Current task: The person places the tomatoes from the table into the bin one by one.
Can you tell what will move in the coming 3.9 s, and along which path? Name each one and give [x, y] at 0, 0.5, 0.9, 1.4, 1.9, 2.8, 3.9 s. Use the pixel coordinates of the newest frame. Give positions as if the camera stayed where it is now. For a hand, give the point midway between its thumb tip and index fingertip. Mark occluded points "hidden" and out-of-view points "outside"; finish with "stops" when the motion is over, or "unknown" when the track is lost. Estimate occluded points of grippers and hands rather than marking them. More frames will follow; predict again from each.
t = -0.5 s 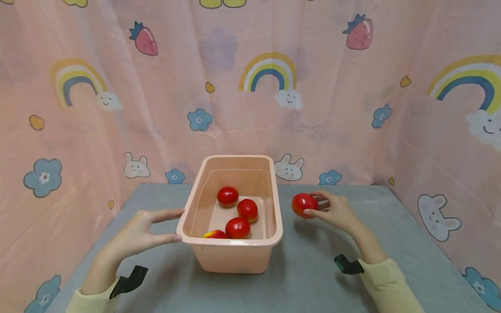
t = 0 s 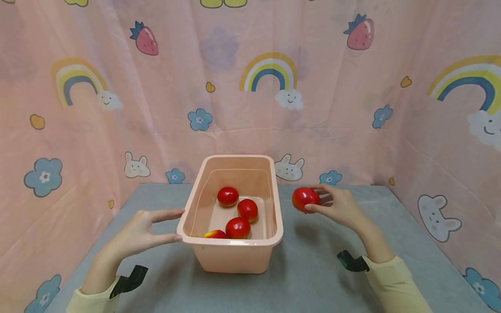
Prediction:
red and yellow tomato: [305, 200] [305, 194] [302, 189] [297, 183] [286, 178] [261, 169] [255, 229]
right hand: [314, 197] [312, 191] [310, 187] [306, 181] [294, 176] [270, 168] [275, 169]

